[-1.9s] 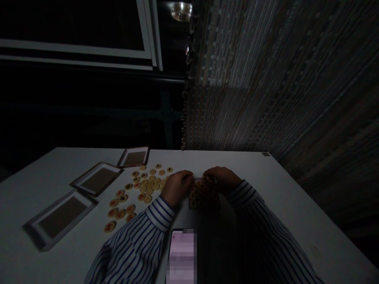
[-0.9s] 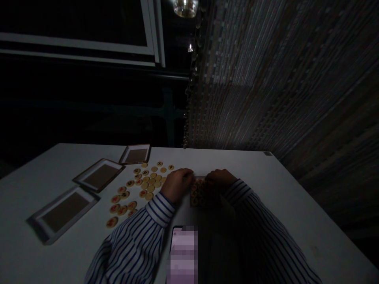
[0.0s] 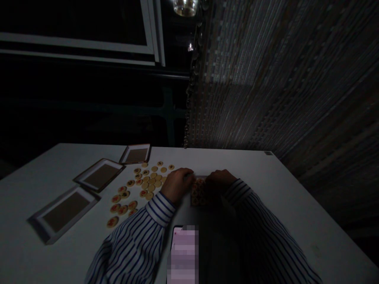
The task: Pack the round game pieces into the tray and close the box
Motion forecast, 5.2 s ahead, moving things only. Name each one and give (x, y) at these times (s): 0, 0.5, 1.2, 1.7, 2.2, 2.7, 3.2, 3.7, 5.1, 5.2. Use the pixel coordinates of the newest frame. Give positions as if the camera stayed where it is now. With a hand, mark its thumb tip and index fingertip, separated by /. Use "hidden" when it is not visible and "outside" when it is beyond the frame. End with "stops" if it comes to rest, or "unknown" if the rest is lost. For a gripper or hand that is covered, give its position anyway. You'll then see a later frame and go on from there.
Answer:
left hand: (193, 176)/(194, 173) (193, 176)/(195, 173) (193, 176)/(195, 174) (192, 175)/(193, 173) (185, 169)/(186, 166) (159, 170)/(159, 167) (105, 193)/(108, 190) (89, 208)/(94, 205) (113, 183)/(122, 181) (113, 184)/(122, 181)
right hand: (208, 186)/(209, 185) (209, 187)/(210, 186) (208, 188)/(209, 186) (214, 175)/(212, 175) (215, 172)/(210, 169) (215, 170)/(208, 167) (204, 177)/(199, 174) (189, 182)/(185, 182) (145, 173)/(146, 173) (143, 173)/(146, 172)

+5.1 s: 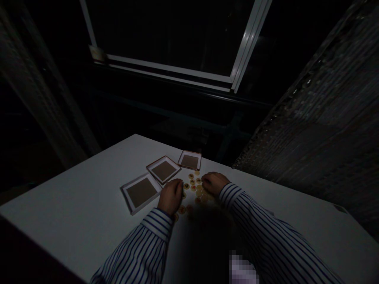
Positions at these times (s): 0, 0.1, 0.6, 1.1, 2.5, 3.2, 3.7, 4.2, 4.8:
round wooden game piece: (198, 180) (198, 180) (198, 180) (197, 177) (231, 193) (247, 210) (250, 211) (249, 213) (248, 215)
left hand: (181, 183)/(184, 183) (182, 183)/(185, 183) (182, 183)/(185, 182) (181, 183)/(184, 182) (222, 201)/(221, 197) (250, 213)/(248, 210) (255, 213)/(253, 211) (250, 215)/(253, 214) (247, 218)/(250, 217)
right hand: (204, 183)/(203, 182) (202, 182)/(201, 181) (198, 182)/(199, 180) (198, 179)/(198, 177) (233, 199)/(229, 188) (248, 217)/(243, 206) (252, 216)/(248, 207) (255, 217)/(248, 209) (255, 220)/(249, 214)

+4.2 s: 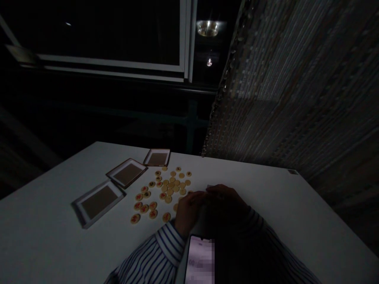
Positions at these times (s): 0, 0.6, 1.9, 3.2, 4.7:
right hand: (210, 197)/(206, 191) (210, 200)/(207, 196) (211, 198)/(208, 195) (211, 200)/(207, 196) (210, 204)/(206, 199)

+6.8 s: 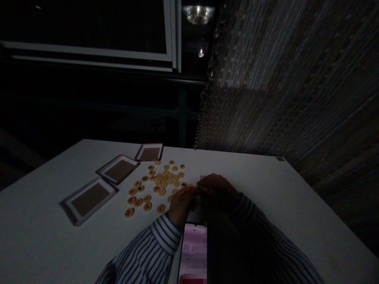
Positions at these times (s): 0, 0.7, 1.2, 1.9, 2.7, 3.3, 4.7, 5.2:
round wooden game piece: (198, 187) (210, 180) (212, 177) (211, 181) hidden hidden hidden hidden
left hand: (196, 190)/(198, 191) (198, 194)/(199, 192) stops
right hand: (201, 194)/(198, 186) (213, 183)/(209, 176) (215, 181)/(211, 174) (214, 185)/(212, 181) (213, 187)/(214, 186) stops

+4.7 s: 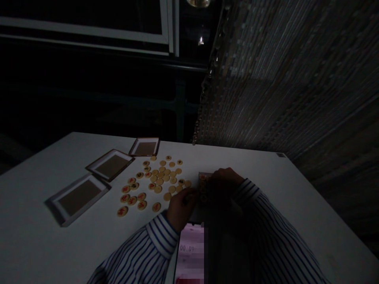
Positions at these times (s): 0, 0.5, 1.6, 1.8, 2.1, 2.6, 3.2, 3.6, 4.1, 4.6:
left hand: (196, 195)/(198, 192) (196, 195)/(198, 192) (183, 182)/(183, 179) (179, 176)/(178, 172) (183, 181)/(184, 175) (182, 183)/(185, 177) (182, 182)/(185, 177) (182, 182)/(184, 177) (183, 179)/(184, 173) (187, 179)/(186, 171)
right hand: (213, 188)/(213, 185) (212, 187)/(214, 185) (211, 170)/(207, 167) (206, 169)/(202, 166) (200, 171)/(197, 167) (203, 170)/(199, 166) stops

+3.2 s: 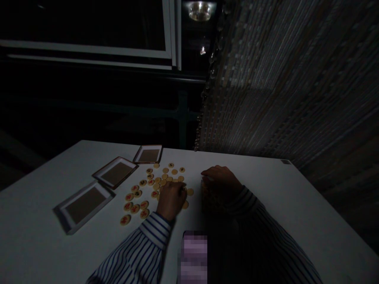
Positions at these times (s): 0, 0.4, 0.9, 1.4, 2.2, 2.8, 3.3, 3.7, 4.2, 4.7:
round wooden game piece: (184, 189) (184, 189) (184, 186) (188, 184) (197, 186) stops
left hand: (184, 190)/(187, 185) (185, 190)/(187, 185) (185, 187)/(187, 181) (189, 188)/(188, 179) (198, 193)/(197, 183) (197, 195)/(196, 184) (198, 196)/(197, 185) (198, 196)/(198, 185) (197, 194)/(195, 185) (195, 191)/(196, 188)
right hand: (204, 179)/(201, 174) (204, 178)/(201, 174) (205, 179)/(201, 174) (207, 178)/(203, 174) (211, 179)/(207, 177) (209, 183)/(207, 183) (205, 189)/(204, 188) (203, 191)/(202, 189) (202, 190)/(202, 188) (202, 189)/(202, 188)

